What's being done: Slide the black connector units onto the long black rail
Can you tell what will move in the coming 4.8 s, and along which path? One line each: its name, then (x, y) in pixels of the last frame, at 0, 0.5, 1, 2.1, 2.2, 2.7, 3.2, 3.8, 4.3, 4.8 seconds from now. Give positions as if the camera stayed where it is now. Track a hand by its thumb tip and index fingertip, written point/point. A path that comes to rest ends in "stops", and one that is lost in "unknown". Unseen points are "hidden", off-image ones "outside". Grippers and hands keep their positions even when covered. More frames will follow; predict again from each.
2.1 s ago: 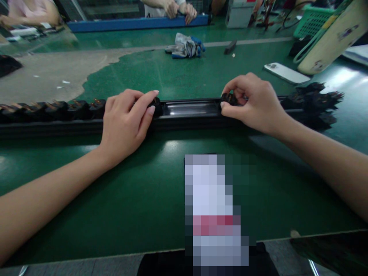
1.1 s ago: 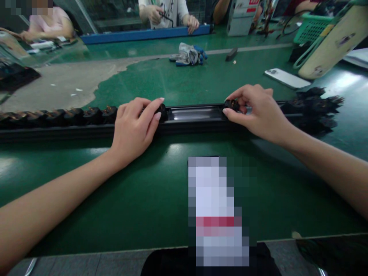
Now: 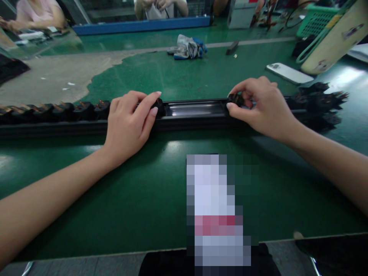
black connector unit with copper contacts: (235, 100) (236, 100) (238, 100) (241, 99) (241, 99) (243, 99) (244, 99) (245, 98) (246, 99) (249, 98)
right hand: (225, 105)/(227, 99) (228, 108)/(229, 101) (230, 108)/(231, 101) (232, 107)/(234, 99) (232, 106)/(234, 99) (235, 106)/(236, 99) (235, 107)/(237, 99) (237, 105)/(239, 99) (238, 105)/(240, 99) (239, 105)/(242, 98)

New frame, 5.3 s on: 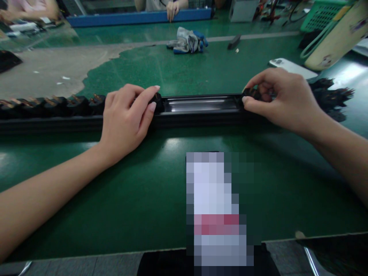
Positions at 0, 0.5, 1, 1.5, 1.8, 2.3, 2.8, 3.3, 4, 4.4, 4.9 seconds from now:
black connector unit with copper contacts: (252, 94) (252, 95) (252, 94) (254, 94) (255, 93) (255, 93) (256, 93) (258, 93) (260, 93) stops
right hand: (243, 101)/(247, 94) (240, 107)/(246, 94) (241, 105)/(246, 94) (242, 104)/(247, 94) (242, 105)/(247, 93) (240, 103)/(249, 94) (244, 104)/(250, 94) (245, 104)/(252, 94) (246, 107)/(253, 93) (246, 105)/(253, 93) (248, 104)/(256, 92)

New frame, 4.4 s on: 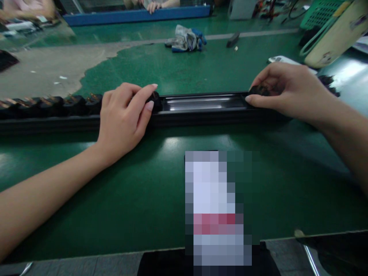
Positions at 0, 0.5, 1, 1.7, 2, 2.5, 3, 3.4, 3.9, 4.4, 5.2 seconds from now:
black connector unit with copper contacts: (259, 91) (261, 91) (262, 91) (263, 92) (264, 91) (264, 92) (266, 91) (266, 91) (268, 92) (271, 91) (272, 90)
right hand: (245, 103)/(252, 91) (247, 103)/(255, 91) (245, 104)/(253, 91) (247, 103)/(257, 91) (247, 104)/(256, 92) (249, 104)/(257, 93) (252, 104)/(259, 94) (252, 104)/(259, 93) (246, 101)/(258, 93) (248, 96)/(259, 91) (254, 98)/(262, 92)

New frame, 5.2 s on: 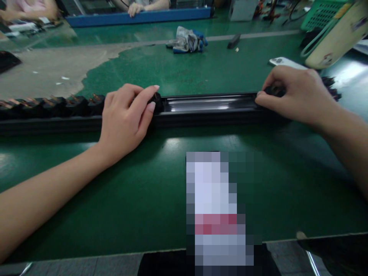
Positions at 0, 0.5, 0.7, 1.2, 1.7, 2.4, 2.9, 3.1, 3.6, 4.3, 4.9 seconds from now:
black connector unit with copper contacts: (274, 91) (274, 92) (271, 93) (257, 99) (256, 97) (257, 97) (260, 99) (261, 98) (259, 96) (259, 93) (262, 95)
left hand: (154, 107)/(155, 89) (152, 107)/(158, 91) (152, 108)/(158, 92) (150, 110)/(154, 95) (154, 107)/(157, 100) (158, 99)/(155, 102) (164, 101)/(160, 101) (164, 100)/(160, 101) (169, 101)/(163, 98) stops
right hand: (255, 99)/(263, 93) (255, 100)/(264, 94) (253, 100)/(262, 96) (245, 99)/(255, 97) (245, 98)/(253, 101) (245, 98)/(252, 98) (247, 99)/(255, 99) (247, 99)/(255, 99) (247, 96)/(255, 96) (245, 95)/(254, 96) (250, 95)/(256, 95)

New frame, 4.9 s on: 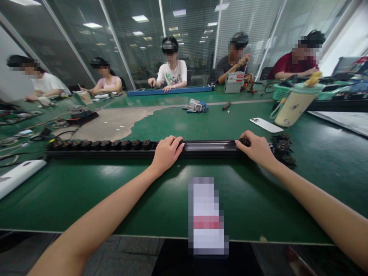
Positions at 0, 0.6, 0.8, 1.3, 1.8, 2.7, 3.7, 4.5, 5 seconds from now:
black connector unit with copper contacts: (245, 142) (246, 141) (247, 141) (249, 140) (250, 141) (252, 141) (255, 140) (256, 140) (258, 139)
right hand: (236, 142)/(241, 141) (238, 141)/(242, 141) (239, 141)/(243, 142) (239, 141)/(245, 141) (240, 141)/(245, 141) (242, 142)/(247, 140) (243, 139)/(248, 140) stops

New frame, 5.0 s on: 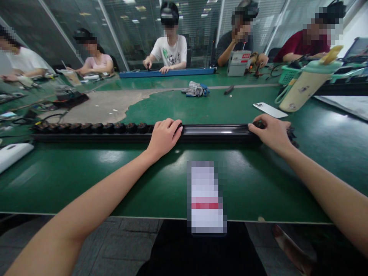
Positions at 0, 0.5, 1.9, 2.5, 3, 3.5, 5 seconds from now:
right hand: (247, 124)/(253, 125) (248, 124)/(253, 125) (252, 126)/(255, 125) (253, 126)/(256, 125) (254, 126)/(257, 125) stops

